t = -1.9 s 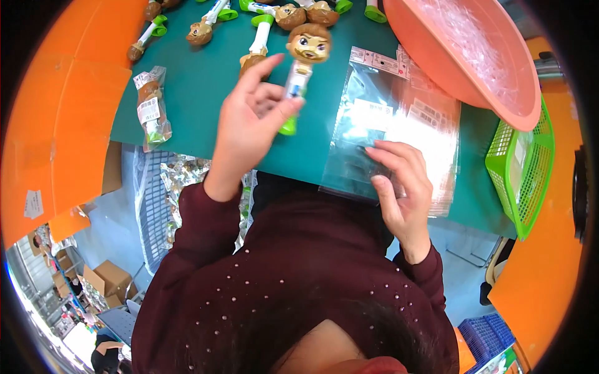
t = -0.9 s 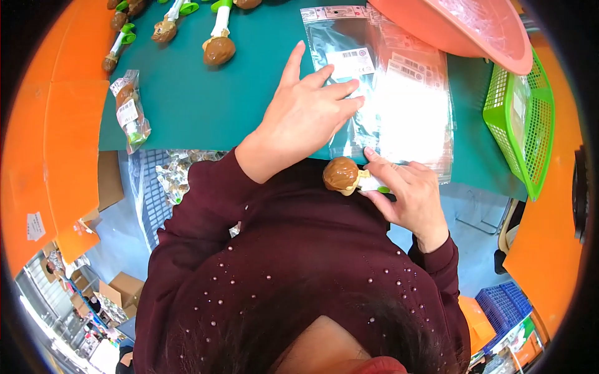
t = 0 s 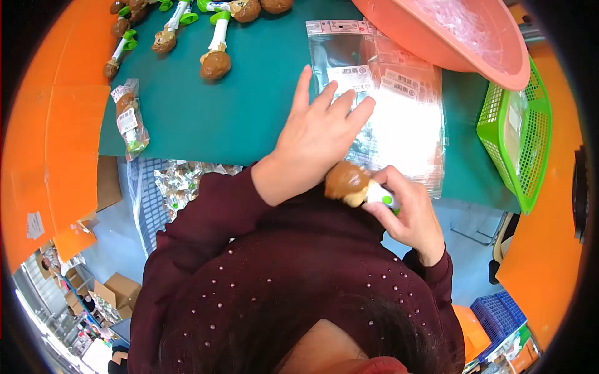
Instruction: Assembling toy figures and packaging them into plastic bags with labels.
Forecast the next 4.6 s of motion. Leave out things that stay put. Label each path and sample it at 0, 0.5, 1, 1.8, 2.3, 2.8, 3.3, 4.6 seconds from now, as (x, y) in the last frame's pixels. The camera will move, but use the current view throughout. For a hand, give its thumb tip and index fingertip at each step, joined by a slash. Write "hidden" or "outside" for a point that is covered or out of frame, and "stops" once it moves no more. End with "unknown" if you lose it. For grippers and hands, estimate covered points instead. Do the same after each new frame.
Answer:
toy figure with brown head and green base: (362, 189) (360, 173) (353, 146) (291, 127) (284, 137) (299, 120) (287, 85) (298, 87)
clear plastic bag with label and printed header: (346, 92) (335, 97) (357, 103) (261, 97) (258, 96) (301, 89) (288, 89) (299, 96)
left hand: (338, 125)/(360, 105) (342, 127)/(339, 123) (323, 146)/(317, 79) (274, 159)/(261, 98) (268, 118)/(271, 107) (283, 162)/(254, 97) (287, 169)/(268, 102) (277, 157)/(262, 108)
right hand: (368, 206)/(373, 185) (392, 196)/(378, 161) (366, 166)/(365, 117) (290, 178)/(307, 149) (283, 191)/(292, 162) (296, 173)/(306, 149) (297, 131)/(293, 101) (483, 89)/(479, 89)

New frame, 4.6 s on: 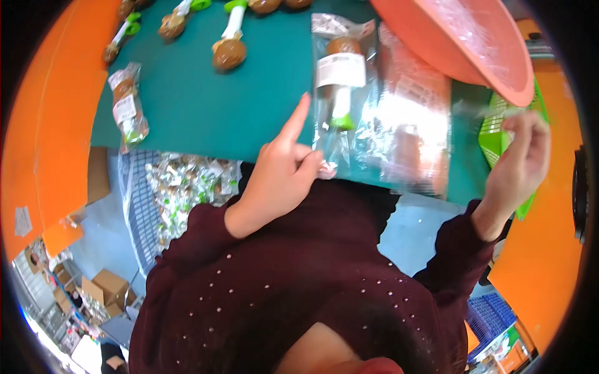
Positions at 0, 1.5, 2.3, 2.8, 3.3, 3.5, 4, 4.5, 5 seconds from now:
toy figure with brown head and green base: (343, 84) (332, 78) (321, 81) (354, 89) (357, 92) (356, 92) (360, 89) (362, 86) (369, 75)
clear plastic bag with label and printed header: (343, 93) (332, 84) (322, 87) (353, 94) (356, 97) (356, 96) (360, 82) (362, 79) (368, 68)
left hand: (316, 155)/(299, 101) (285, 142)/(295, 106) (275, 123)/(305, 88) (309, 128)/(327, 120) (326, 140)/(332, 135) (329, 144)/(333, 135) (334, 124)/(330, 132) (340, 120)/(339, 121) (346, 88)/(342, 95)
right hand: (512, 112)/(508, 111) (506, 45)/(507, 46) (348, 142)/(329, 132) (377, 144)/(372, 138) (373, 146)/(373, 139) (371, 146)/(368, 134) (381, 127)/(379, 133) (381, 121)/(377, 122) (396, 96)/(404, 117)

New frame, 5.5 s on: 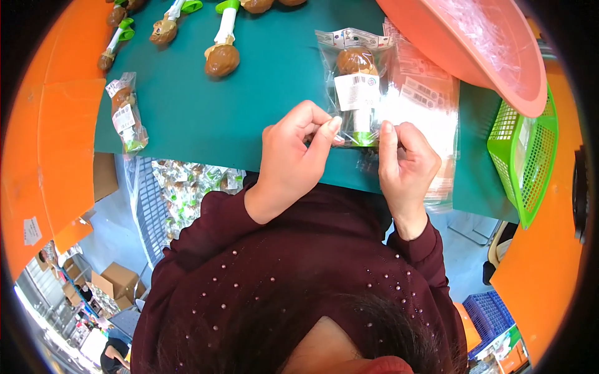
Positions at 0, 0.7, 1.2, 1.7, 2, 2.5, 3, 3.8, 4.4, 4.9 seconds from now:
toy figure with brown head and green base: (359, 95) (348, 102) (360, 108) (371, 113) (375, 112) (385, 121) (389, 132) (387, 128) (435, 123) (327, 174)
clear plastic bag with label and printed header: (358, 90) (348, 96) (359, 102) (371, 106) (376, 104) (382, 113) (387, 126) (387, 119) (427, 100) (312, 149)
left hand: (335, 120)/(329, 130) (324, 131)/(313, 115) (342, 146)/(326, 124) (349, 149)/(335, 143) (350, 144)/(344, 148) (363, 168)/(351, 165) (348, 193)/(340, 186) (340, 168)/(314, 178) (326, 168)/(297, 66) (268, 176)/(305, 38)
right hand: (386, 122)/(391, 144) (368, 124)/(384, 146) (379, 129)/(393, 154) (391, 139)/(406, 167) (398, 137)/(413, 167) (411, 148)/(422, 177) (402, 179)/(419, 198) (408, 166)/(411, 177) (410, 184)/(431, 198) (362, 241)/(405, 157)

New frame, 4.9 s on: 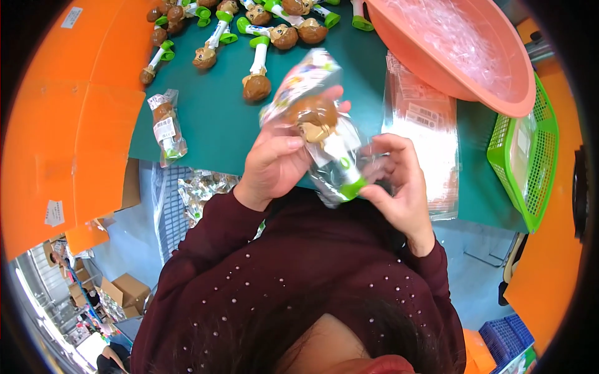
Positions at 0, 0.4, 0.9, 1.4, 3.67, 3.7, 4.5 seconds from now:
toy figure with brown head and green base: (328, 144) (338, 136) (338, 132) (339, 138) (331, 116) (331, 116) (322, 122)
clear plastic bag with label and printed header: (320, 131) (325, 126) (324, 123) (325, 132) (322, 118) (322, 118) (314, 124)
left hand: (300, 135)/(315, 78) (310, 125)/(308, 85) (301, 112)/(303, 83) (312, 127)/(315, 86) (302, 115)/(294, 86) (300, 114)/(292, 86) (297, 114)/(288, 89)
right hand: (355, 191)/(376, 139) (347, 182)/(378, 130) (355, 181)/(375, 142) (367, 166)/(382, 130) (373, 154)/(399, 116) (372, 156)/(397, 118) (373, 151)/(371, 150)

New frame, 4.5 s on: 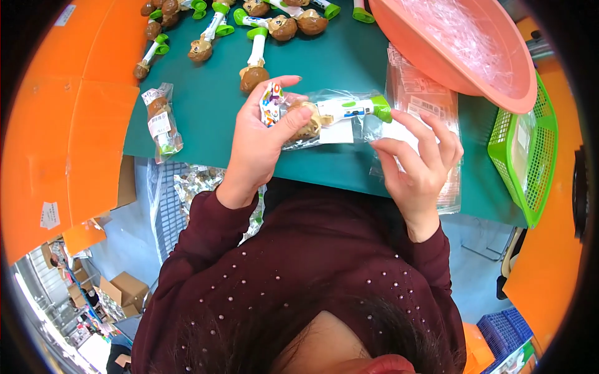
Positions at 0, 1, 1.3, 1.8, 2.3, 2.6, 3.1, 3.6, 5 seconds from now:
toy figure with brown head and green base: (332, 114) (337, 117) (313, 122) (285, 104) (293, 110) (284, 127) (286, 119) (278, 140) (278, 180)
clear plastic bag with label and printed header: (324, 116) (332, 111) (311, 114) (303, 129) (303, 119) (287, 126) (284, 118) (279, 149) (277, 178)
left hand: (305, 105)/(294, 79) (291, 109)/(279, 61) (320, 116)/(313, 88) (263, 78)/(286, 76) (271, 94)/(286, 79) (278, 115)/(289, 97) (293, 137)/(304, 117) (275, 153)/(290, 145) (249, 201)/(252, 182)
right hand: (385, 146)/(384, 145) (379, 121)/(372, 123) (353, 149)/(367, 117) (371, 182)/(377, 173) (357, 151)/(352, 137) (313, 163)/(313, 155) (302, 163)/(322, 148) (305, 189)/(303, 183) (283, 211)/(275, 210)

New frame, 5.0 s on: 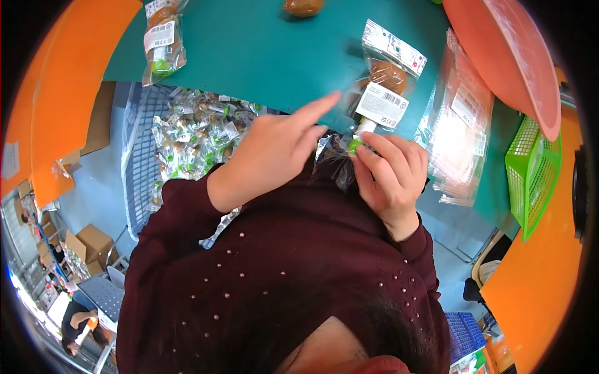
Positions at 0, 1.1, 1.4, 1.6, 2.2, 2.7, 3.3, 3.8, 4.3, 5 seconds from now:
toy figure with brown head and green base: (377, 106) (381, 105) (380, 101) (378, 100) (379, 100) (380, 100) (385, 103) (383, 101) (391, 96) (392, 91)
clear plastic bag with label and printed header: (376, 103) (385, 99) (384, 93) (382, 95) (382, 96) (381, 98) (387, 101) (385, 92) (393, 88) (395, 81)
left hand: (315, 128)/(330, 98) (336, 152)/(335, 143) (337, 144)/(334, 141) (337, 143)/(332, 143) (338, 153)/(341, 147) (338, 152)/(344, 146) (343, 154)/(349, 149) (344, 149)/(337, 145) (354, 126)/(347, 125) (346, 117)/(346, 113)
right hand: (361, 154)/(364, 149) (379, 158)/(385, 162) (390, 155)/(389, 152) (381, 162)/(390, 154) (381, 156)/(380, 152) (389, 158)/(391, 154) (384, 167)/(384, 162) (391, 158)/(392, 157) (400, 133)/(403, 142) (400, 114)/(410, 137)

